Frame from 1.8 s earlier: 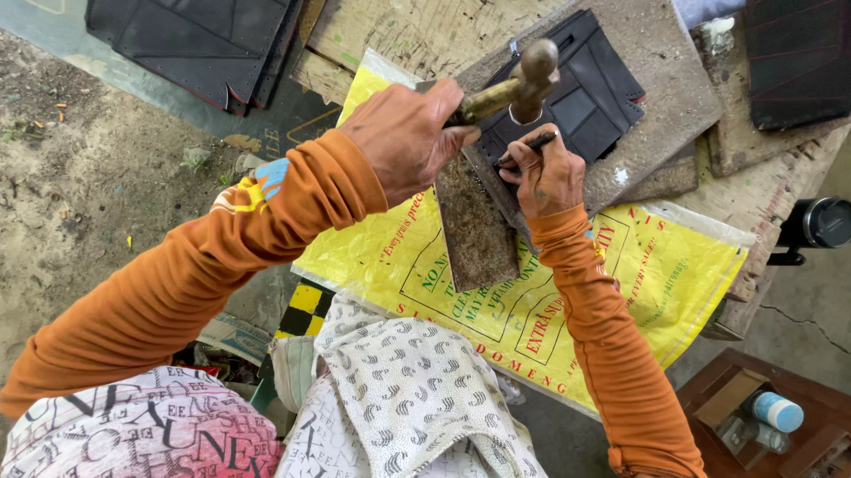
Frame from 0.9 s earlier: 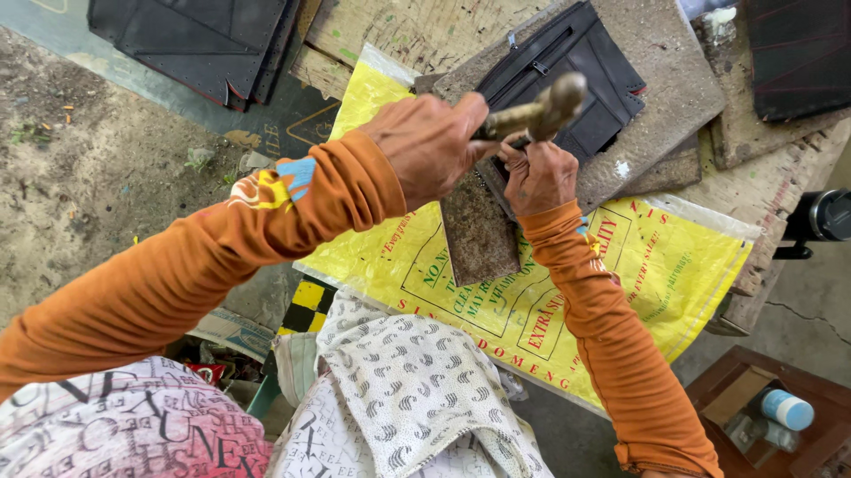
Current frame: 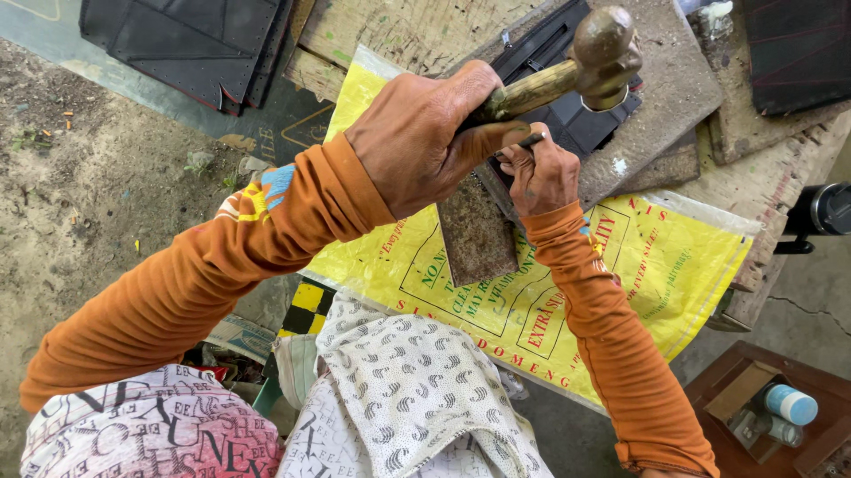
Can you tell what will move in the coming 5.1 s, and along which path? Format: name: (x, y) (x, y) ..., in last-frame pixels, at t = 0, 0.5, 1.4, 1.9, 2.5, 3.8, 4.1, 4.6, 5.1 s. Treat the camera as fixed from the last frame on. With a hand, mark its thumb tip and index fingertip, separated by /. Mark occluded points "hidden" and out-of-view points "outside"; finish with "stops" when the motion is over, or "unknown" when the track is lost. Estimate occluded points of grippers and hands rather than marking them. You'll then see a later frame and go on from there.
ball-peen hammer with wooden handle: (508, 101) (505, 93) (474, 102) (499, 104) (515, 125) (490, 127) (514, 124) (605, 16) (419, 92)
thin dark metal hole punch: (521, 145) (510, 143) (525, 144) (522, 148) (525, 144) (527, 159) (525, 163) (530, 158) (553, 162)
left hand: (520, 138)/(484, 108) (523, 119)/(489, 98) (473, 132)/(441, 110) (494, 133)/(465, 107) (516, 141)/(496, 114) (486, 151)/(455, 127) (513, 150)/(483, 125) (590, 91)/(575, 56) (415, 114)/(396, 106)
right hand: (511, 136)/(517, 138) (494, 139)/(509, 146) (514, 139)/(519, 149) (506, 144)/(516, 152) (511, 145)/(511, 147) (514, 154)/(519, 162) (510, 156)/(519, 163) (515, 151)/(520, 159) (552, 148)/(547, 162)

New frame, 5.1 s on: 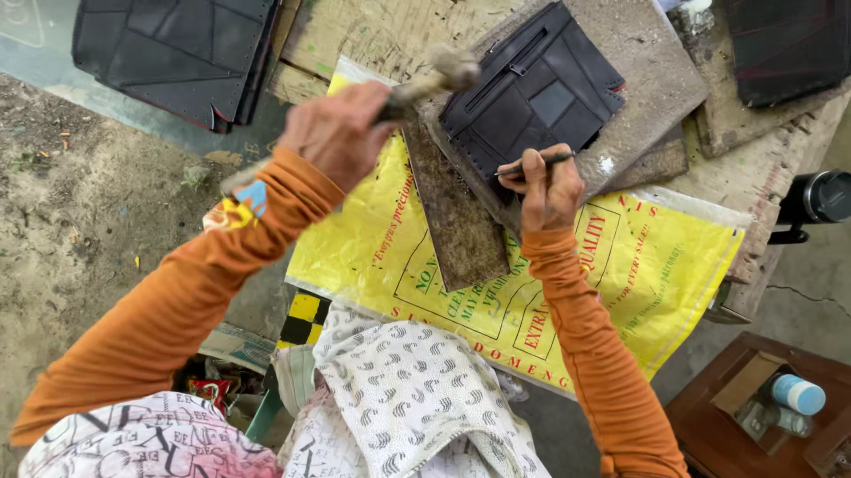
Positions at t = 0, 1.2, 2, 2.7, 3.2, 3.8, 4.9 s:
ball-peen hammer with wooden handle: (396, 101) (306, 81) (306, 81) (306, 81) (306, 81) (306, 81) (344, 51)
thin dark metal hole punch: (535, 163) (574, 145) (551, 144) (561, 148) (526, 133) (507, 129) (487, 129)
black patchwork leather panel with zipper: (532, 96) (516, 61) (517, 63) (507, 63) (498, 65) (499, 63) (479, 74)
left hand: (393, 123)/(374, 116) (459, 112)/(451, 62) (463, 125)/(453, 61) (460, 133)/(449, 62) (456, 132)/(446, 66) (456, 134)/(446, 65) (371, 66)/(339, 76)
right hand: (533, 150)/(529, 164) (558, 149)/(552, 135) (516, 140)/(532, 154) (541, 140)/(542, 150) (514, 133)/(519, 125) (502, 120)/(499, 126) (470, 120)/(476, 130)

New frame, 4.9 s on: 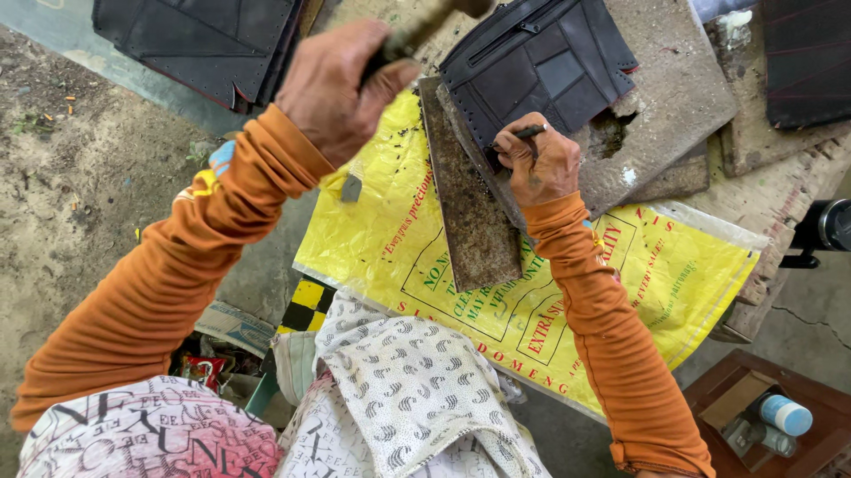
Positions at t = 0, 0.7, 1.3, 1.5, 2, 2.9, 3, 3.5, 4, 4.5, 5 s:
ball-peen hammer with wooden handle: (395, 48) (557, 21) (462, 99) (461, 97) (471, 107) (516, 75) (533, 17) (399, 107) (321, 84) stops
thin dark metal hole punch: (519, 137) (514, 129) (520, 144) (519, 141) (520, 143) (515, 143) (517, 142) (526, 147) (546, 158) (624, 168) (595, 159)
black patchwork leather panel with zipper: (537, 72) (537, 72) (537, 72) (537, 72) (537, 72) (537, 72) (537, 72) (537, 72) (537, 72) (557, 99) (564, 149)
left hand: (417, 65)/(381, 72) (528, 77)/(520, 57) (465, 125)/(431, 106) (464, 121)/(428, 101) (474, 134)/(439, 111) (525, 110)/(493, 89) (529, 103)/(506, 79) (410, 127)/(383, 124) (474, 107)/(428, 90) (498, 74)/(504, 21) (520, 59)/(558, 28)
right hand: (503, 127)/(507, 137) (501, 130)/(507, 141) (515, 133)/(516, 144) (512, 134)/(514, 143) (512, 135)/(513, 145) (502, 137)/(509, 147) (503, 137)/(510, 147) (517, 135)/(525, 153) (543, 145)/(536, 155) (634, 157)/(621, 162) (601, 147)/(590, 156)

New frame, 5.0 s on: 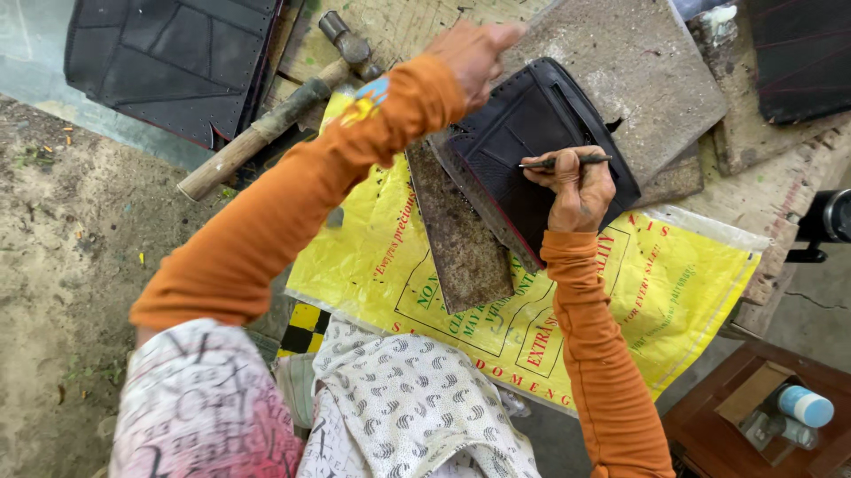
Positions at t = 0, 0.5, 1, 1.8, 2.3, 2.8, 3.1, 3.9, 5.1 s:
ball-peen hammer with wooden handle: (290, 110) (290, 110) (290, 110) (290, 110) (293, 94) (297, 80) (326, 84) (434, 108) (399, 90)
thin dark metal hole punch: (565, 161) (549, 153) (535, 126) (495, 124) (467, 122) (466, 120) (462, 120) (464, 123) (473, 118)
black patchwork leather panel with zipper: (535, 153) (523, 148) (518, 142) stops
left hand: (483, 65)/(519, 30) (486, 111)/(483, 77) (453, 101)/(458, 65) (452, 103)/(456, 70) (349, 50)/(340, 38) (329, 80)/(299, 70) (350, 105)/(326, 95) (446, 131)/(409, 104) (402, 121)/(366, 101)
right hand: (568, 149)/(560, 157) (548, 141)/(545, 149) (536, 114)/(533, 122) (489, 116)/(491, 120) (455, 115)/(459, 124) (450, 115)/(458, 122) (444, 115)/(457, 124) (450, 118)/(450, 112) (465, 111)/(471, 121)

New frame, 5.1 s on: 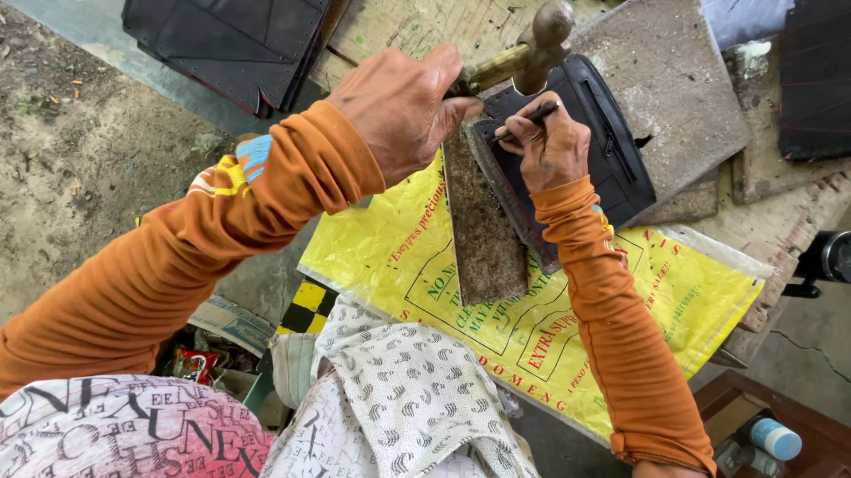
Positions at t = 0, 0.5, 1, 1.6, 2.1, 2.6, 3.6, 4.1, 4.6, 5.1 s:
ball-peen hammer with wooden handle: (473, 78) (475, 85) (521, 84) (495, 114) (443, 134) (451, 73) (491, 119) (475, 93) (479, 98) (483, 103)
thin dark metal hole punch: (525, 121) (520, 129) (519, 136) (536, 142) (550, 147) (532, 134) (522, 143) (529, 137) (532, 137) (534, 145)
left hand: (473, 109)/(440, 85) (474, 109)/(438, 85) (521, 121)/(488, 94) (500, 135)/(471, 110) (432, 152)/(417, 136) (455, 99)/(417, 81) (490, 133)/(462, 109) (477, 119)/(439, 101) (567, 67)/(567, 39) (486, 129)/(449, 108)
right hand: (519, 113)/(523, 124) (506, 118)/(515, 129) (506, 116)/(508, 127) (505, 128)/(499, 120) (542, 132)/(538, 139) (524, 125)/(526, 137) (509, 131)/(514, 134) (521, 129)/(526, 140) (518, 129)/(519, 129) (525, 134)/(529, 145)

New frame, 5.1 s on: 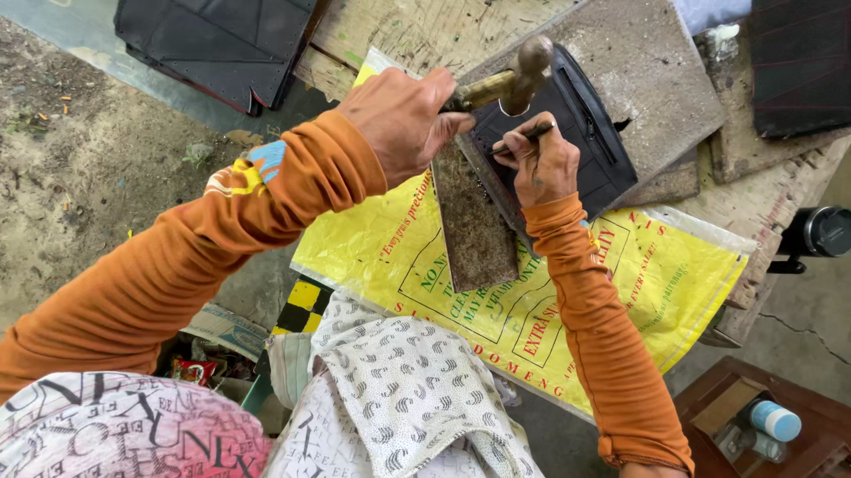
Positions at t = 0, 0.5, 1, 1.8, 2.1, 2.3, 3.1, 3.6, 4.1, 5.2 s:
ball-peen hammer with wooden handle: (467, 97) (464, 95) (517, 110) (479, 116) (477, 102) (492, 105) (511, 129) (492, 108) (492, 112) (577, 17)
thin dark metal hole punch: (521, 138) (520, 139) (520, 146) (528, 146) (524, 146) (523, 147) (523, 150) (535, 149) (531, 150) (524, 147)
left hand: (471, 124)/(433, 103) (468, 121)/(433, 97) (512, 136)/(483, 119) (482, 138)/(449, 117) (479, 129)/(445, 105) (498, 129)/(469, 101) (499, 150)/(478, 124) (493, 131)/(459, 107) (494, 137)/(461, 111) (581, 90)/(541, 72)
right hand: (512, 127)/(517, 138) (512, 128)/(517, 139) (509, 132)/(509, 134) (518, 136)/(521, 139) (521, 136)/(521, 147) (511, 143)/(514, 152) (513, 142)/(515, 143) (527, 137)/(530, 149) (521, 142)/(525, 149) (511, 143)/(521, 151)

